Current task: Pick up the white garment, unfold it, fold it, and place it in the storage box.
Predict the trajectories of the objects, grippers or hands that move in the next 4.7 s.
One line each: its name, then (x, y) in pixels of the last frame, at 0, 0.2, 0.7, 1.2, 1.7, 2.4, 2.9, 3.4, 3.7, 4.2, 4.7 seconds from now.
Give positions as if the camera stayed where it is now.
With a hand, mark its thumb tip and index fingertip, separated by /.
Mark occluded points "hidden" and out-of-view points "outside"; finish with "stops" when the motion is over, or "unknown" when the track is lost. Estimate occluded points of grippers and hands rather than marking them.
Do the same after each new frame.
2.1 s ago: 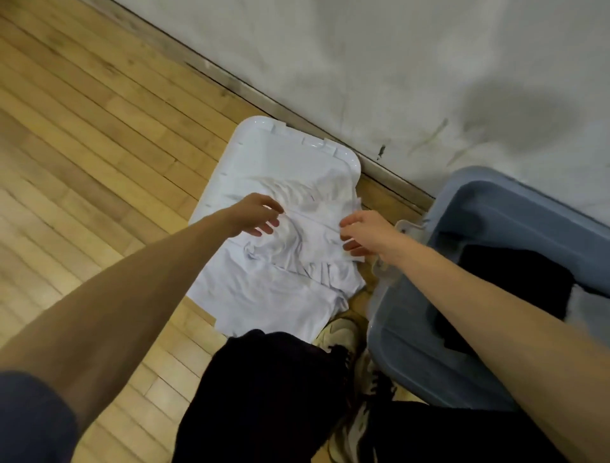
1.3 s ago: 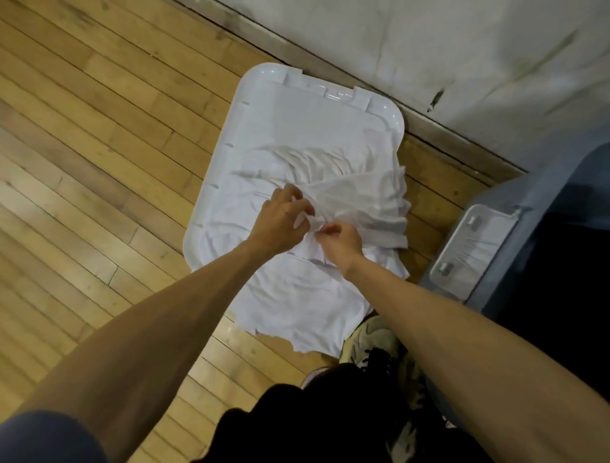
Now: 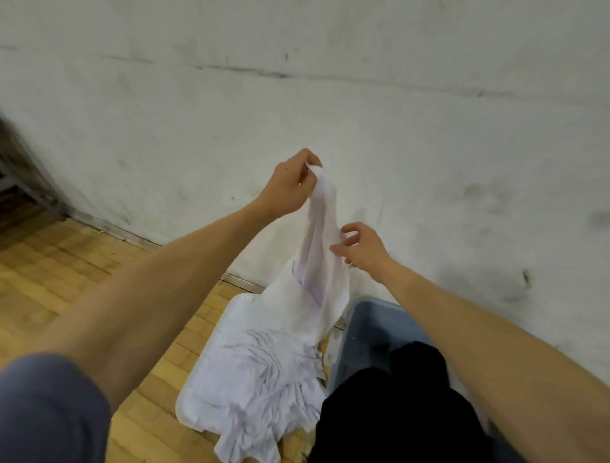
white garment: (313, 267) (337, 271) (388, 251) (387, 273) (409, 300) (442, 281) (437, 284) (444, 286) (446, 276) stops
left hand: (309, 172)/(316, 172) (350, 146)/(356, 147) (384, 110)/(393, 111) (342, 122)/(351, 119) (326, 194)/(326, 207) (383, 301)/(386, 306) (386, 314)/(388, 341) (367, 243)/(352, 244) (362, 198)/(342, 204) (349, 188)/(337, 190) (342, 190)/(357, 187)
right hand: (330, 246)/(341, 233) (345, 256)/(368, 237) (401, 278)/(413, 268) (455, 250)/(449, 255) (507, 218)/(488, 231) (511, 208)/(493, 180) (536, 189)/(504, 161) (608, 234)/(602, 211) (605, 234)/outside outside outside

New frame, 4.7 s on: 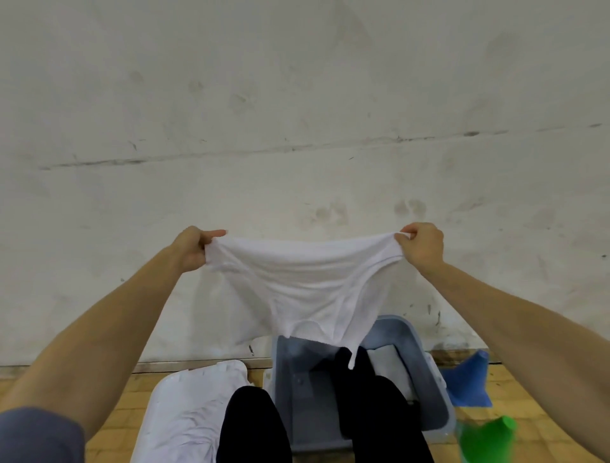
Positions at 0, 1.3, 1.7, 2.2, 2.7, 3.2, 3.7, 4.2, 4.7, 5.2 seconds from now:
white garment: (307, 284) (312, 299) (304, 311) (303, 323) (272, 290) (258, 290) (281, 291) (304, 280) (313, 307) (332, 391)
left hand: (211, 244)/(225, 238) (245, 257)/(255, 260) (282, 251)/(287, 254) (285, 264)/(285, 268) (268, 230)/(280, 241) (243, 238)/(254, 248) (228, 239)/(237, 242) (255, 231)/(265, 238) (264, 276)/(272, 282) (279, 367)/(288, 372)
right hand: (400, 235)/(401, 236) (364, 241)/(375, 252) (317, 247)/(318, 257) (321, 274)/(312, 272) (306, 294)/(308, 281) (277, 290)/(284, 250) (316, 246)/(313, 249) (345, 224)/(338, 233) (358, 267)/(356, 285) (383, 361)/(388, 382)

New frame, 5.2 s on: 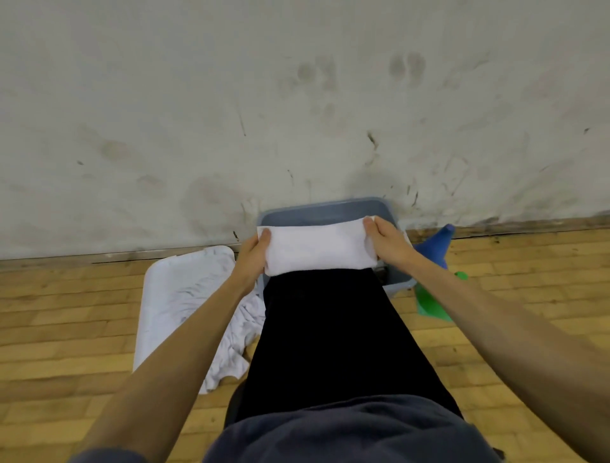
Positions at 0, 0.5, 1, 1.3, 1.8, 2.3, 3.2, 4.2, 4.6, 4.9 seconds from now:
white garment: (317, 247) (319, 270) (322, 269) (320, 276) (319, 265) (316, 243) (324, 273) (309, 219) (296, 173) (301, 195)
left hand: (267, 230)/(275, 235) (272, 256)/(269, 259) (278, 250)/(274, 248) (281, 234)/(276, 250) (294, 225)/(287, 231) (283, 202)/(285, 203) (277, 296)/(281, 293) (305, 210)/(305, 205) (280, 150)/(288, 153) (291, 175)/(296, 182)
right hand: (367, 219)/(370, 235) (361, 247)/(367, 263) (357, 242)/(369, 243) (345, 221)/(353, 245) (331, 220)/(333, 226) (339, 199)/(337, 199) (377, 280)/(368, 282) (335, 187)/(338, 181) (318, 181)/(317, 182) (319, 215)/(316, 214)

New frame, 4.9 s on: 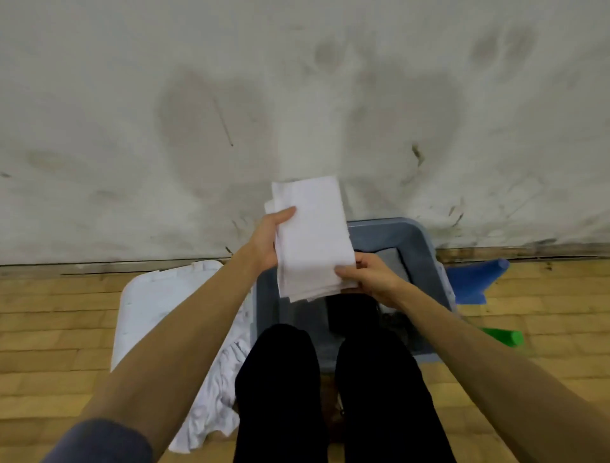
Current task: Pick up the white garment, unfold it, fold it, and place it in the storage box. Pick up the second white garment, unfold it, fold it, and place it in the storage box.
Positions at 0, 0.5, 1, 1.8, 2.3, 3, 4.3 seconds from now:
white garment: (312, 239) (309, 291) (300, 299) (304, 296) (295, 296) stops
white garment: hidden hidden hidden hidden hidden (194, 325) (161, 324)
left hand: (298, 214)/(305, 219) (300, 274)/(303, 276) (288, 279)/(281, 281) (293, 302)/(289, 302) (273, 276)/(276, 281) (187, 360)/(194, 354) (141, 301)/(143, 301)
right hand: (336, 271)/(331, 265) (322, 312)/(322, 308) (313, 320)/(314, 319) (317, 323)/(316, 328) (286, 272)/(284, 274) (215, 316)/(215, 314) (175, 304)/(185, 298)

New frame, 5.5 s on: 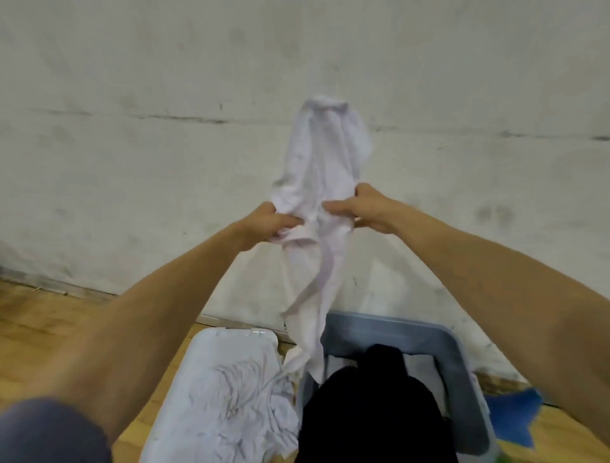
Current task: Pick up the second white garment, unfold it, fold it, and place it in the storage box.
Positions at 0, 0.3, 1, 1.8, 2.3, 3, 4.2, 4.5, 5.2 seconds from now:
white garment: (316, 220) (324, 252) (326, 283) (432, 275) (405, 284) (395, 247) (384, 269) (385, 271) (378, 259)
left hand: (306, 228)/(300, 231) (295, 220)/(310, 224) (294, 230)/(308, 246) (348, 276)/(354, 283) (363, 277)/(379, 294) (321, 198)/(336, 198) (308, 196)/(313, 201) (300, 189)/(306, 193) (288, 196)/(284, 195)
right hand: (321, 205)/(329, 197) (349, 203)/(335, 209) (366, 243)/(354, 247) (411, 229)/(407, 238) (431, 217)/(426, 222) (458, 218)/(451, 222) (479, 262)/(480, 260) (477, 242)/(477, 240) (496, 226)/(504, 217)

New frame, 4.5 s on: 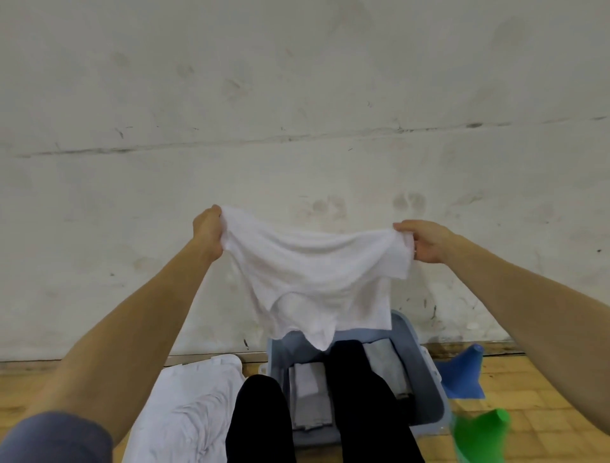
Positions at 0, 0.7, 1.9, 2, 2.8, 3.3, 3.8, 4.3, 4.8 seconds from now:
white garment: (317, 275) (309, 264) (297, 283) (298, 294) (314, 299) (321, 315) (309, 321) (305, 336) (293, 308)
left hand: (221, 210)/(227, 213) (208, 218)/(204, 218) (217, 225)/(201, 221) (223, 238)/(212, 244) (233, 281)/(238, 280) (268, 278)/(271, 279) (291, 270)/(297, 276) (292, 272)/(299, 284) (275, 261)/(278, 266)
right hand: (392, 231)/(393, 229) (406, 214)/(411, 205) (392, 243)/(401, 239) (393, 251)/(399, 248) (393, 260)/(392, 270) (364, 262)/(366, 276) (310, 271)/(314, 272) (298, 288)/(295, 283) (317, 298)/(331, 279)

